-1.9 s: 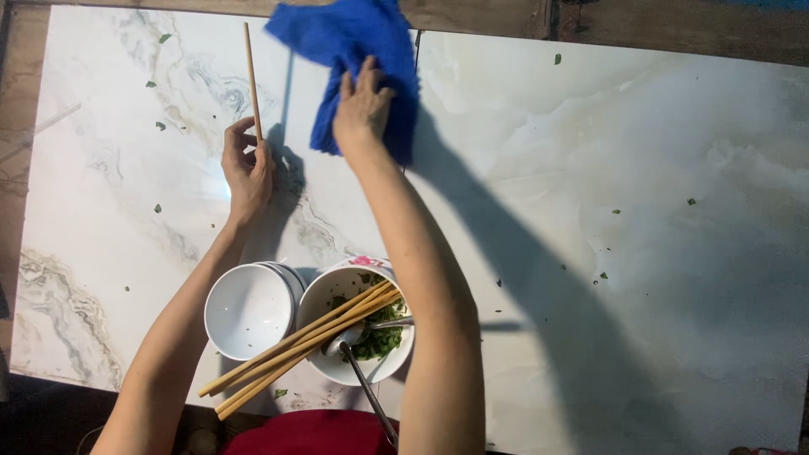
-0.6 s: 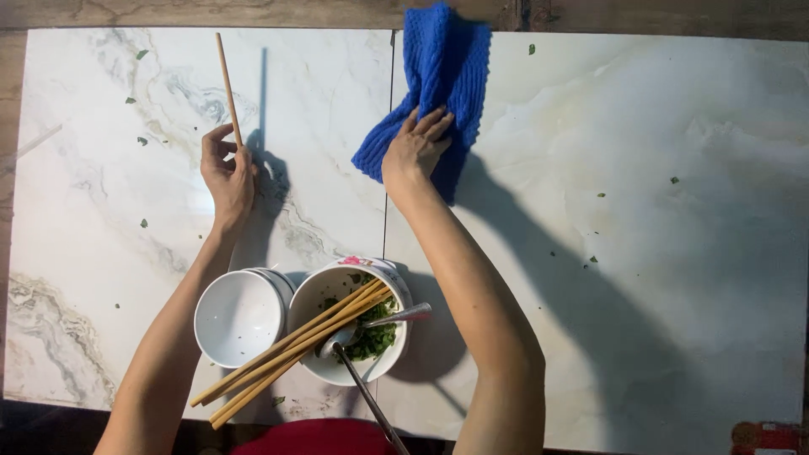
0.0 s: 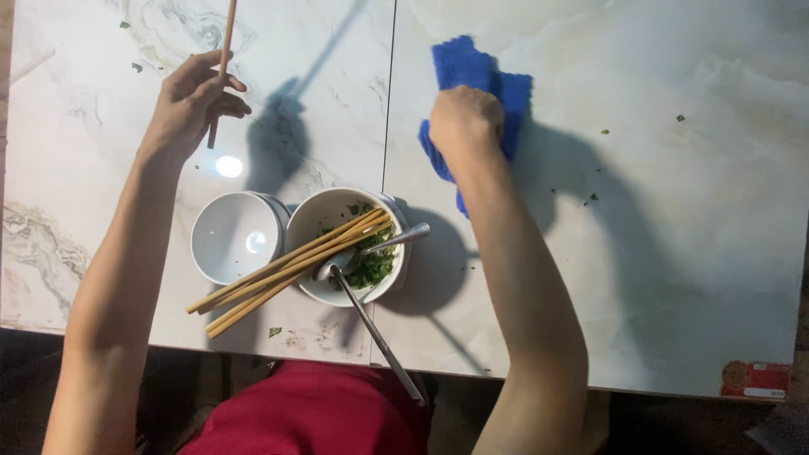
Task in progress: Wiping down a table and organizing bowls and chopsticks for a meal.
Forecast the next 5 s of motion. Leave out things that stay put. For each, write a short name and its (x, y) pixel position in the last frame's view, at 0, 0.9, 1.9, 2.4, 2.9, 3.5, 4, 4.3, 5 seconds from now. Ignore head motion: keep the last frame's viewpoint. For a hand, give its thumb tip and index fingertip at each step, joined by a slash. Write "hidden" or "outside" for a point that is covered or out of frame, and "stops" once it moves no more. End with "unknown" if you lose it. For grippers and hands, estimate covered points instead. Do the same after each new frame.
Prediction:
blue cloth: (478, 111) (525, 188) stops
single wooden chopstick: (224, 66) (283, 237) hidden hidden hidden hidden hidden hidden hidden
bundle of wooden chopsticks: (293, 269) (293, 269) (317, 244) (271, 252) (268, 148) (265, 109) (223, 225) (214, 240) (214, 135)
large white bowl of chopped herbs with spoons: (345, 246) (345, 246) (345, 246) (345, 246) (345, 246) (345, 246) (345, 246) (345, 246) (359, 258)
left hand: (221, 76)/(230, 58) (224, 251)/(240, 227) (300, 263)/(326, 218) (282, 250)/(310, 234) (266, 177)/(258, 166) (275, 134)/(274, 122) (225, 232)/(254, 200) (249, 232)/(299, 212) (232, 152)/(227, 121)
right hand: (449, 120)/(452, 121) (397, 142)/(407, 137) (396, 139)/(394, 139) (335, 174)/(354, 173) (350, 160)/(371, 173) (257, 233)/(280, 209) (317, 162)/(323, 153) (348, 144)/(355, 133) (365, 202)/(362, 195)

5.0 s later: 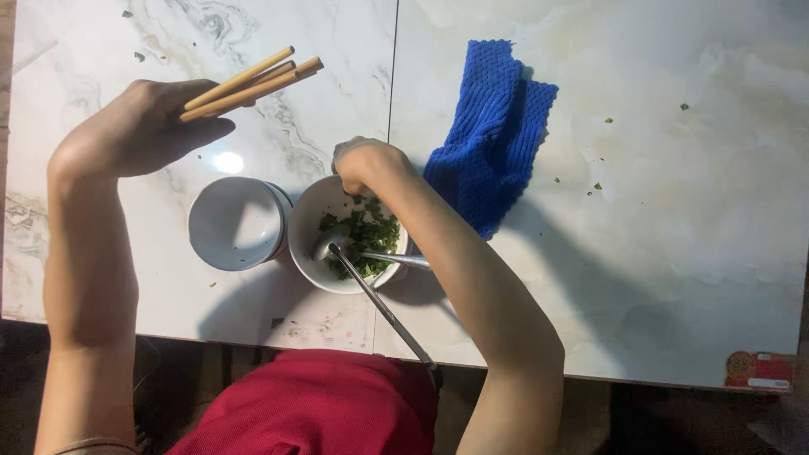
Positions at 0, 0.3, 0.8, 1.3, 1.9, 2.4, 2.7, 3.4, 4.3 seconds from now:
bundle of wooden chopsticks: (202, 107) (219, 91) (239, 73) (268, 82) (269, 83) (274, 97) (260, 92) (176, 85) (174, 35)
large white bowl of chopped herbs with spoons: (348, 234) (339, 220) (356, 104) (351, 123) (344, 112) stops
pink floral plate: hidden hidden (354, 239) (354, 239) (354, 239) (347, 219) (375, 223) hidden (417, 1)
white squarish plate: hidden hidden (357, 249) (357, 249) (357, 249) (349, 228) (379, 239) hidden (262, 5)
left hand: (222, 130)/(218, 99) (244, 122)/(257, 89) (263, 107)/(279, 84) (293, 110)/(304, 87) (290, 105)/(298, 86) (293, 119)/(304, 100) (283, 115)/(293, 97) (224, 34)/(221, 50) (208, 34)/(194, 38)
right hand: (356, 185)/(353, 179) (368, 164)/(355, 164) (415, 79)/(415, 69) (385, 90)/(401, 80) (423, 146)/(426, 161) (384, 196)/(398, 194) (405, 194)/(419, 200) unknown

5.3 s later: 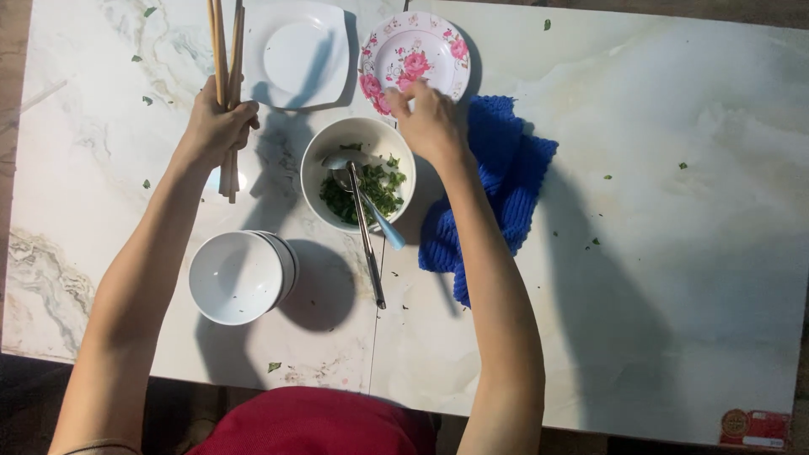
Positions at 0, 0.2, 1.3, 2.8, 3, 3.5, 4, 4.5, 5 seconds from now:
bundle of wooden chopsticks: (227, 95) (230, 95) (236, 94) (252, 107) (256, 113) (215, 92) (211, 95) (225, 97) (222, 96)
large white bowl of chopped herbs with spoons: (358, 174) (357, 166) (396, 205) stops
small white bowl: (235, 278) (235, 278) (235, 278) (310, 146) (303, 152) (301, 145) stops
small white bowl: hidden hidden hidden (253, 261) (253, 261) (253, 261) (254, 255) (263, 256) (270, 245)
left hand: (254, 105)/(240, 82) (258, 106)/(257, 87) (270, 102)/(274, 92) (287, 133)/(282, 109) (278, 141)/(281, 120) (257, 105)/(252, 93) (247, 100)/(247, 89) (257, 108)/(260, 98) (254, 103)/(256, 93)
right hand: (397, 88)/(414, 89) (366, 121)/(387, 127) (336, 160)/(346, 133) (336, 126)/(337, 120) (327, 134)/(330, 125) (265, 207)/(271, 195) (274, 226)/(272, 223) (281, 221)/(280, 224) (269, 224)/(268, 220)

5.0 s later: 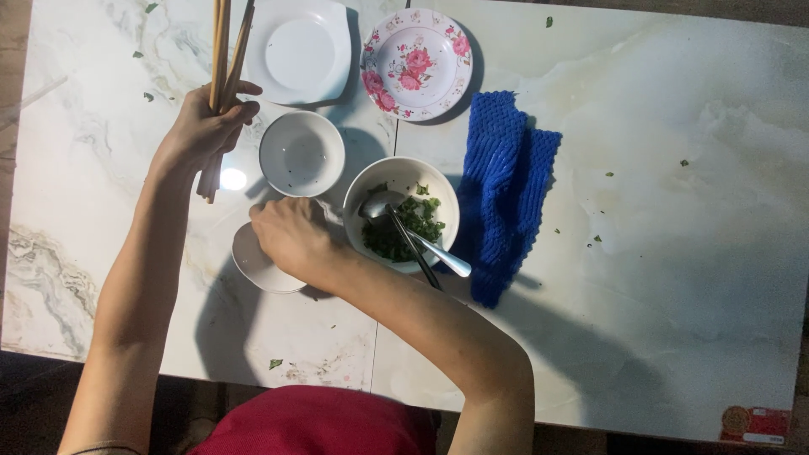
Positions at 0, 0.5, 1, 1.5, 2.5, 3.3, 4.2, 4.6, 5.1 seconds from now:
bundle of wooden chopsticks: (221, 99) (233, 79) (246, 73) (252, 76) (259, 85) (249, 81) (235, 98) (240, 85) (240, 80)
pink floral plate: (416, 64) (416, 64) (413, 75) (404, 106) (414, 79) stops
small white bowl: (273, 253) (333, 109) (440, 42) (429, 115) (437, 13) outside stops
small white bowl: hidden (282, 247) (282, 247) (282, 247) (282, 247) (282, 247) (289, 211) (280, 195) outside
left hand: (255, 106)/(257, 95) (266, 83)/(245, 73) (273, 91)/(252, 70) (278, 95)/(257, 65) (273, 97)/(253, 66) (275, 94)/(250, 63) (262, 106)/(255, 93) (263, 91)/(255, 79) (266, 94)/(258, 86)
right hand: (272, 231)/(271, 227) (382, 94)/(373, 69) (476, 47)/(478, 38) (472, 103)/(466, 96) (467, 24)/(469, 28) (316, 159)/(324, 161) (310, 195)/(315, 178) (315, 174)/(313, 155) outside

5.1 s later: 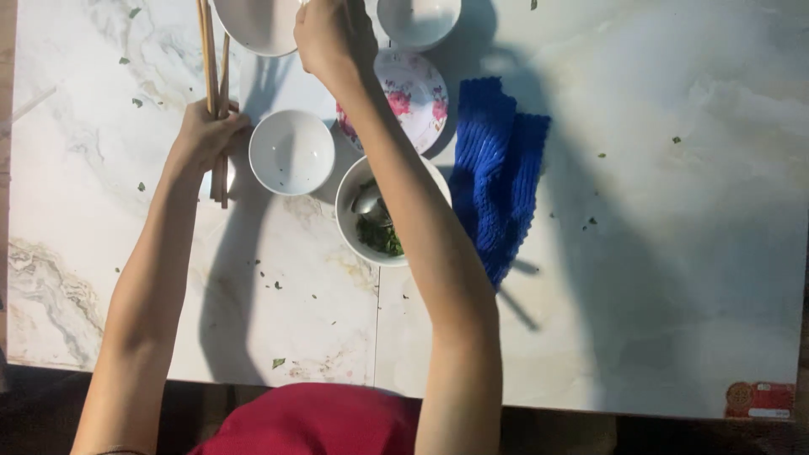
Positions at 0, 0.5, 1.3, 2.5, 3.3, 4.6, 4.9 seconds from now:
bundle of wooden chopsticks: (217, 104) (219, 136) (228, 109) (154, 118) (170, 75) (285, 123) (276, 137)
white squarish plate: (291, 83) (291, 83) (291, 83) (295, 92) (285, 162) (293, 138) (289, 133)
small white bowl: (292, 152) (292, 152) (292, 152) (219, 129) (221, 54) stops
small white bowl: (263, 15) outside (308, 14) stops
left hand: (246, 116)/(237, 108) (236, 141)/(233, 155) (244, 122)/(231, 113) (189, 127)/(188, 125) (195, 68)/(187, 71) (291, 129)/(275, 116) (278, 144)/(278, 122)
right hand: (303, 6)/(316, 13) (321, 17)/(342, 10) (320, 66)/(341, 32) (312, 141)/(304, 126) (310, 166)/(309, 164) (361, 153)/(369, 139) (363, 135)/(369, 130)

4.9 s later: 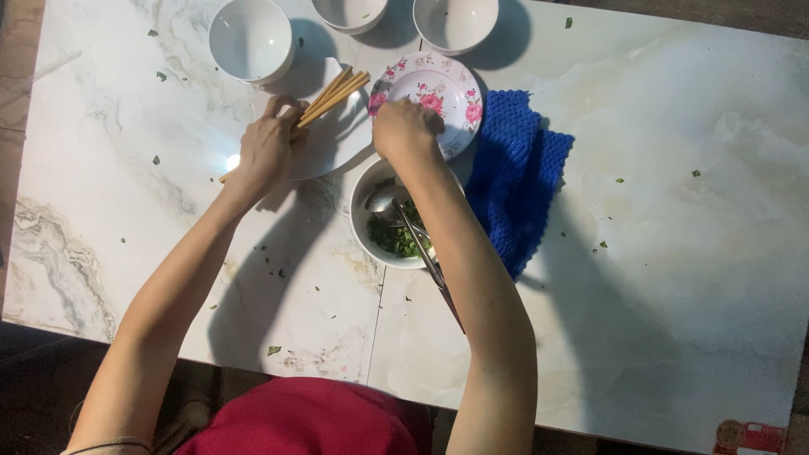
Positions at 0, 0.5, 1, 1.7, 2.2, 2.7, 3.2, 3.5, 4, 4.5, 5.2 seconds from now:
bundle of wooden chopsticks: (301, 123) (260, 101) (275, 96) (285, 109) (290, 134) (297, 148) (277, 119) (320, 92) (342, 67) (341, 56) (268, 88)
small white bowl: (455, 18) (455, 18) (463, 10) (473, 12) (472, 31) (472, 31) (472, 31) (472, 31) outside (487, 29) (327, 101)
small white bowl: (350, 9) (351, 4) (367, 40) (367, 40) (367, 40) (367, 40) (367, 40) (367, 40) (371, 9) (366, 19) (366, 19)
left hand: (302, 130)/(305, 107) (280, 108)/(287, 94) (297, 104)/(306, 91) (306, 122)/(303, 108) (316, 161)/(298, 137) (309, 169)/(318, 150) (306, 141)/(302, 128) (343, 99)/(338, 70) (362, 72)/(361, 52) (360, 72)/(361, 48) (299, 86)/(297, 82)
right hand: (389, 130)/(396, 125) (355, 56)/(355, 62) (408, 29)/(412, 26) (461, 42)/(457, 49) (480, 57)/(491, 58) (475, 122)/(496, 95) (474, 134)/(502, 102) (471, 131)/(491, 90) (484, 21)/(507, 34) (508, 51)/(523, 52) (364, 87)/(362, 70)

